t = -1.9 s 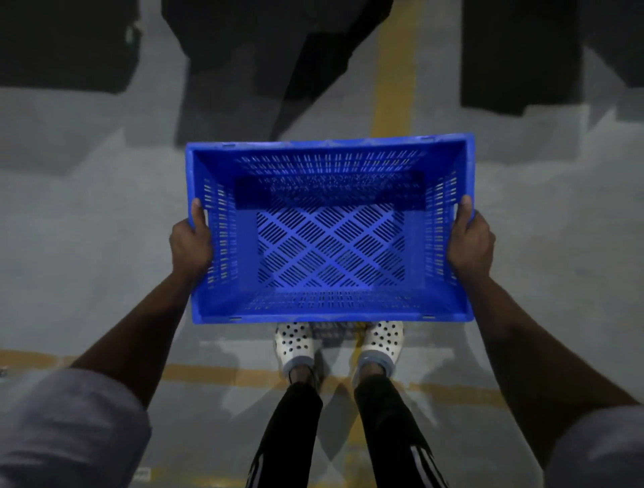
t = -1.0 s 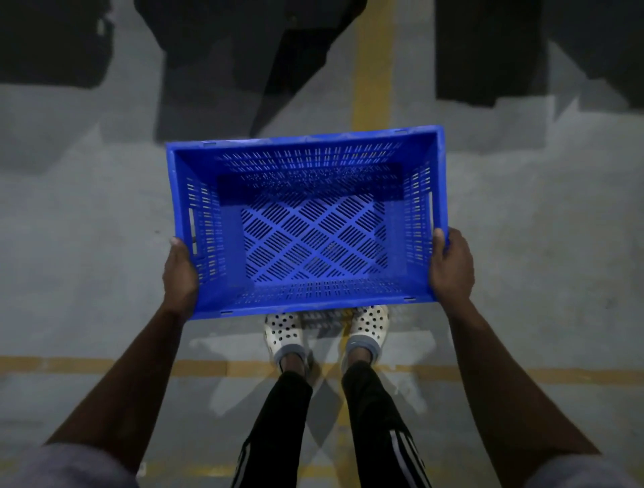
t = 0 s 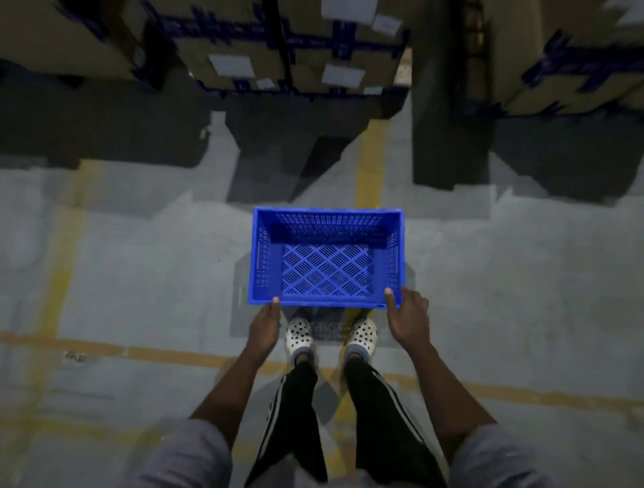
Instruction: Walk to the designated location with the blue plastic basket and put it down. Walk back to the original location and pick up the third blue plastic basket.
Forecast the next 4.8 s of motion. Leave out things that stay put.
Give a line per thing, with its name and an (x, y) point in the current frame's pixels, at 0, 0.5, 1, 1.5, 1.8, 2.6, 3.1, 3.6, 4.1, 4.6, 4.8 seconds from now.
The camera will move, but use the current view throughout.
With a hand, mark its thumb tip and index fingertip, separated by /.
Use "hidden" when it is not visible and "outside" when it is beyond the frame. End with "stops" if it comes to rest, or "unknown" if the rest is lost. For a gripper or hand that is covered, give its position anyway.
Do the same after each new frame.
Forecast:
left hand: (274, 289)/(283, 313) (259, 362)/(269, 366) (157, 467)/(168, 465) outside outside outside outside outside outside outside outside
right hand: (390, 284)/(399, 288) (326, 325)/(331, 316) (190, 429)/(198, 421) outside outside outside outside outside outside outside outside

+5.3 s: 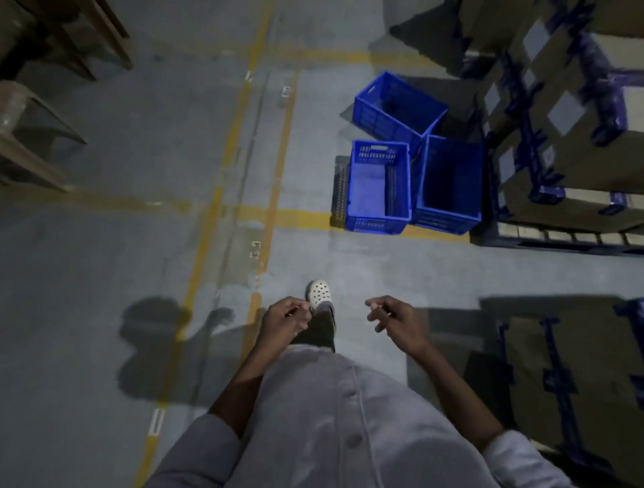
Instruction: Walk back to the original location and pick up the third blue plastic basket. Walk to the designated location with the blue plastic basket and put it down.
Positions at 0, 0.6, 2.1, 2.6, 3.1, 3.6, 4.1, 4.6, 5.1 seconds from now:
blue plastic basket with solid bottom: (378, 187) (378, 187) (379, 187) (378, 187) (374, 176) (370, 123) (381, 125) (367, 192) (342, 292)
left hand: (306, 303)/(308, 306) (345, 148)/(346, 150) (378, 159)/(376, 152) (390, 146)/(377, 157) (389, 133)/(373, 144) (399, 71)/(377, 90) (441, 68)/(417, 93) (469, 149)/(437, 166) (481, 290)/(449, 284)
right hand: (374, 300)/(367, 301) (402, 156)/(398, 158) (378, 215)/(383, 230) (391, 226)/(380, 230) (389, 220)/(374, 225) (399, 179)/(374, 192) (385, 184)/(357, 203) (301, 266)/(294, 265) (227, 354)/(235, 338)

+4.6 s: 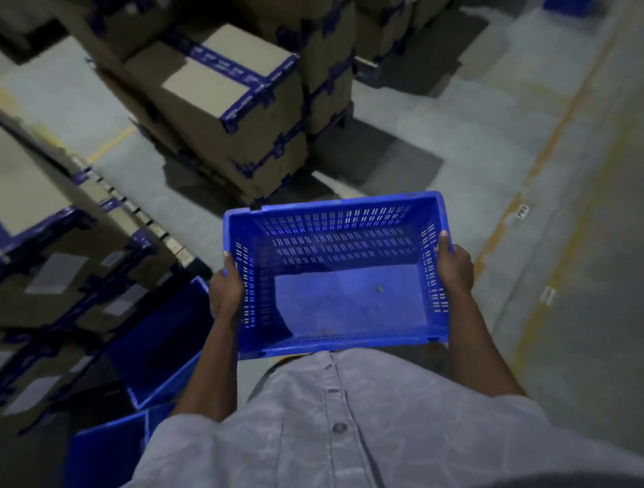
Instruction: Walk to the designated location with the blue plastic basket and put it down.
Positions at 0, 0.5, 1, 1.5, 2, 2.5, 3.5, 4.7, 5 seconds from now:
blue plastic basket with solid bottom: (337, 277) (411, 209) (457, 132) (527, 59) outside outside outside outside outside
left hand: (225, 246)/(241, 278) (323, 154)/(320, 189) (383, 87)/(373, 126) (457, 24)/(442, 62) outside/(487, 9) outside outside outside outside
right hand: (445, 226)/(437, 254) (521, 206)/(503, 233) (562, 139)/(543, 168) (624, 60)/(601, 89) outside/(628, 29) outside outside outside outside

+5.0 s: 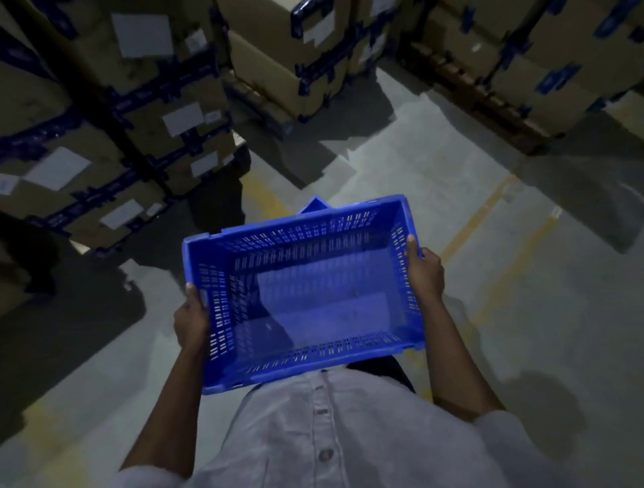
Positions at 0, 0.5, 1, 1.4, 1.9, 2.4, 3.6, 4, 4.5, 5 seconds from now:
blue plastic basket with solid bottom: (306, 294) (319, 267) (309, 258) (315, 253) (312, 252) (311, 252) (303, 250) stops
left hand: (190, 278)/(210, 309) (220, 299)/(245, 322) (234, 293)/(253, 313) (246, 285)/(264, 304) (239, 281)/(253, 300) (240, 279)/(252, 298) (234, 281)/(247, 299) (235, 274)/(248, 291) (232, 280)/(247, 299) (230, 279)/(244, 299)
right hand: (414, 230)/(411, 262) (370, 192)/(374, 213) (351, 197)/(355, 214) (353, 193)/(356, 208) (349, 196)/(353, 209) (350, 195)/(354, 209) (337, 188)/(344, 201) (340, 187)/(347, 200) (335, 187)/(343, 199) (332, 186)/(339, 198)

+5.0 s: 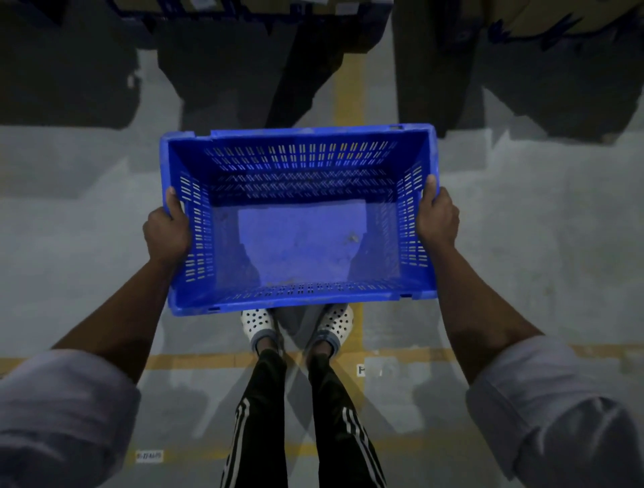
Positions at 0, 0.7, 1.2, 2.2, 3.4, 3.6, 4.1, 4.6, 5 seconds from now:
left hand: (168, 184)/(180, 221) (173, 226)/(178, 242) (181, 267)/(168, 269) (185, 260)/(177, 267) (190, 271)/(176, 269) (187, 265)/(171, 264) (187, 264)/(172, 269) (189, 282)/(173, 289) (185, 261)/(169, 266)
right hand: (433, 173)/(426, 198) (433, 215)/(434, 228) (438, 240)/(438, 244) (446, 245)/(444, 251) (434, 249)/(439, 250) (434, 258)/(438, 260) (434, 255)/(439, 258) (432, 270)/(438, 271) (427, 267)/(434, 267)

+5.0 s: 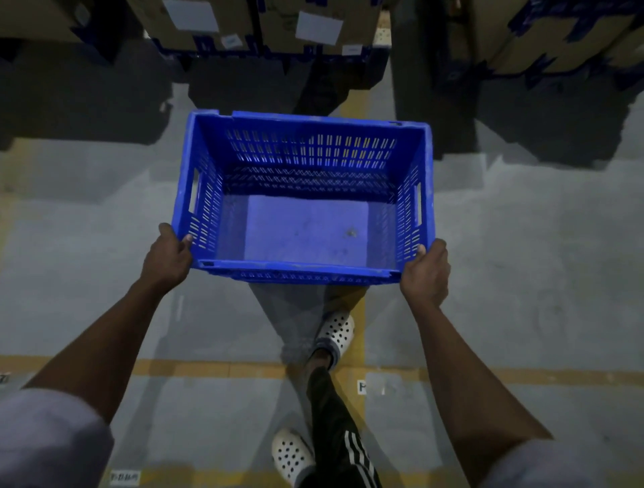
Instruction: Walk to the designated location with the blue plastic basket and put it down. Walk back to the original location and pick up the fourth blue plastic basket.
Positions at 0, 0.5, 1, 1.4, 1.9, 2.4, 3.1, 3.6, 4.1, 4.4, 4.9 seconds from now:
left hand: (191, 232)/(177, 236) (193, 238)/(179, 245) (198, 234)/(181, 238) (214, 241)/(185, 221) (177, 163)/(190, 187) (178, 171)/(189, 194) (179, 173)/(183, 198) (267, 283)/(250, 267) (232, 331)/(207, 309) outside/(154, 483) outside
right hand: (423, 245)/(430, 247) (425, 237)/(433, 237) (425, 234)/(433, 230) (408, 233)/(439, 217) (424, 172)/(425, 183) (426, 180)/(430, 196) (425, 184)/(430, 198) (381, 254)/(393, 244) (357, 290)/(372, 278) (270, 487)/(284, 437) outside

